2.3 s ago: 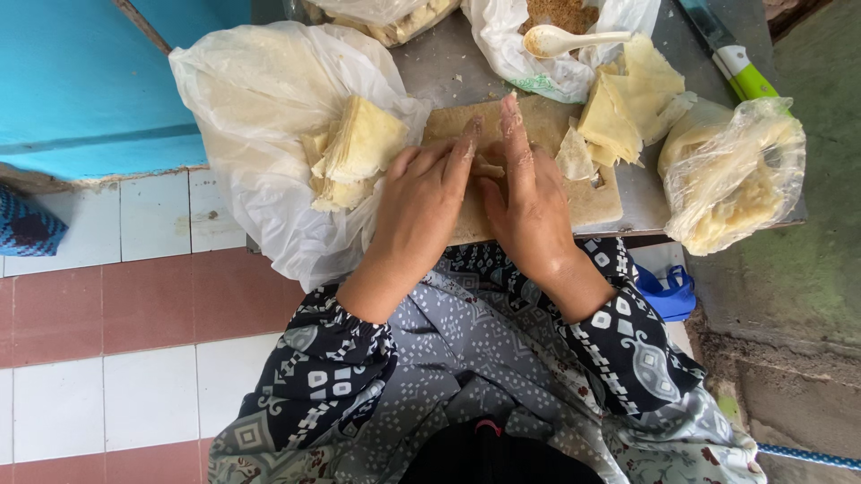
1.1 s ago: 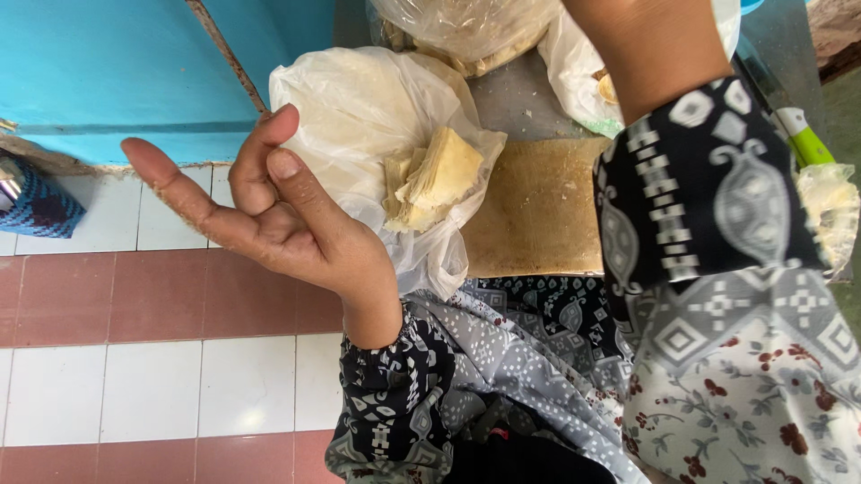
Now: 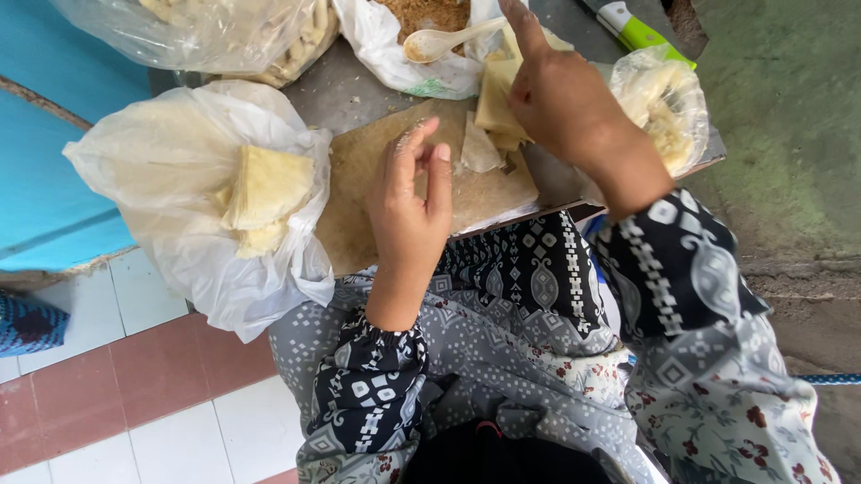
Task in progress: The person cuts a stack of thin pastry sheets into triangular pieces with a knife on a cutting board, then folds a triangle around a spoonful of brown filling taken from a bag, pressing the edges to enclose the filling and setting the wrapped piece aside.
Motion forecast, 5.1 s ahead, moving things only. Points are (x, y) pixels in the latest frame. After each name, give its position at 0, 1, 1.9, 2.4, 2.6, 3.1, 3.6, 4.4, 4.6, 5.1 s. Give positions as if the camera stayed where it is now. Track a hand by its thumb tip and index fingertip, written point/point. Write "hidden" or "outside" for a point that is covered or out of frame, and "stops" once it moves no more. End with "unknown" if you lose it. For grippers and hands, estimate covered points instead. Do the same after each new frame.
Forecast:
triangular pastry sheet: (480, 147) (481, 125) (400, 161) (398, 167) (418, 178) (411, 184) (394, 181) (382, 179) (389, 190) (410, 188)
thin pastry sheet: hidden hidden (414, 178) (445, 149) (446, 151) (447, 159) (447, 159) (447, 159) hidden hidden
thin pastry sheet: hidden hidden hidden hidden hidden hidden (442, 192) (536, 113) (525, 68) (525, 68)
left hand: (442, 149)/(432, 123) (497, 142)/(474, 99) (391, 150)/(416, 126) (359, 156)/(405, 133) (399, 167)/(408, 144) (374, 188)/(389, 169) (371, 193)/(394, 174) (345, 196)/(357, 185) (371, 195)/(372, 180) (391, 191)/(389, 174)
right hand: (522, 106)/outside (516, 118)/(515, 5) (461, 141)/(473, 19) (467, 130)/(498, 36) (432, 155)/(461, 50) (437, 163)/(456, 71) (408, 192)/(436, 97) (579, 74)/(624, 24) (526, 100)/(552, 25) (453, 166)/(458, 78)

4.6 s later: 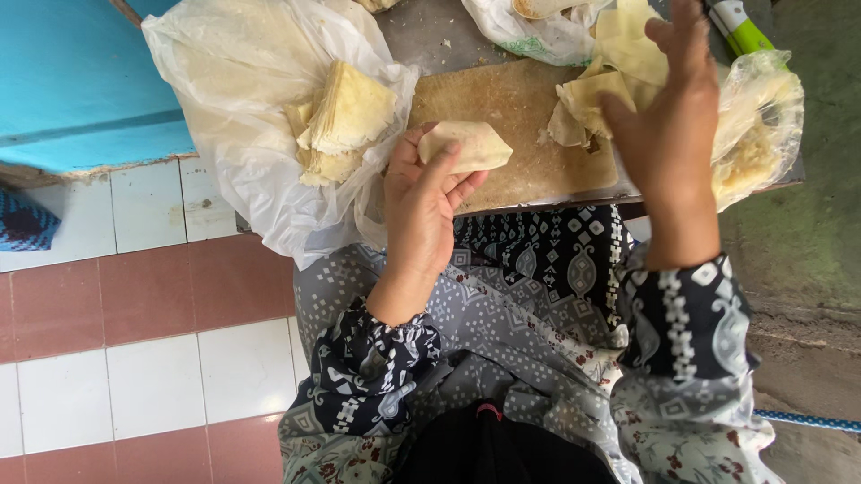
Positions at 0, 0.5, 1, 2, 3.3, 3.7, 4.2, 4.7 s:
triangular pastry sheet: (467, 145) (488, 148) (481, 181) hidden (484, 168) (470, 152) (469, 157) (471, 149)
small pastry scrap: (565, 125) (564, 124) (564, 123) (541, 181) (476, 141) (459, 152) (458, 147) hidden
left hand: (446, 147)/(447, 132) (466, 147)/(468, 129) (470, 155)/(466, 115) (531, 154)/(532, 137) (467, 135)/(454, 129) (455, 162)/(444, 153) (457, 165)/(452, 155) (442, 155)/(446, 137)
right hand: (623, 82)/(690, 3) (530, 136)/(566, 42) (573, 135)/(603, 61) (558, 147)/(580, 53) (508, 145)/(527, 63) (499, 161)/(512, 81) (469, 144)/(480, 29) (577, 136)/(601, 86)

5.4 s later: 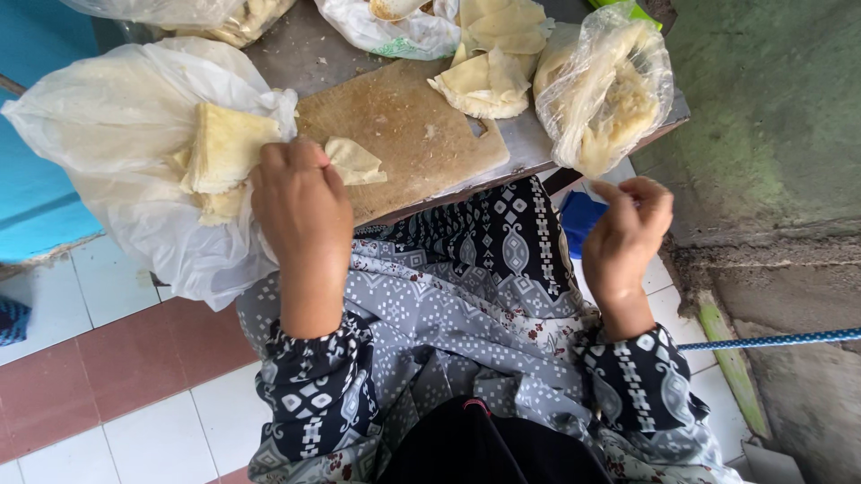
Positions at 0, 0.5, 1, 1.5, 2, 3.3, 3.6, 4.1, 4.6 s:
triangular pastry sheet: (352, 163) (353, 165) (349, 169) (353, 166) (376, 150) (383, 159) stops
white plastic spoon: (400, 5) (400, 5) (400, 5) (400, 5) (400, 5) outside (429, 28) (384, 152) (376, 98)
left hand: (328, 165)/(319, 162) (329, 167)/(303, 147) (325, 173)/(308, 160) (334, 185)/(319, 185) (353, 156)/(339, 144) (365, 174)/(337, 137) (359, 174)/(332, 135) (366, 174)/(334, 132) (370, 167)/(340, 130)
right hand: (618, 212)/(599, 186) (476, 181)/(478, 148) (384, 170)/(343, 137) (398, 149)/(376, 109) (413, 135)/(387, 33) outside (487, 10)/outside (453, 144)/(454, 42) (455, 115)/(430, 50)

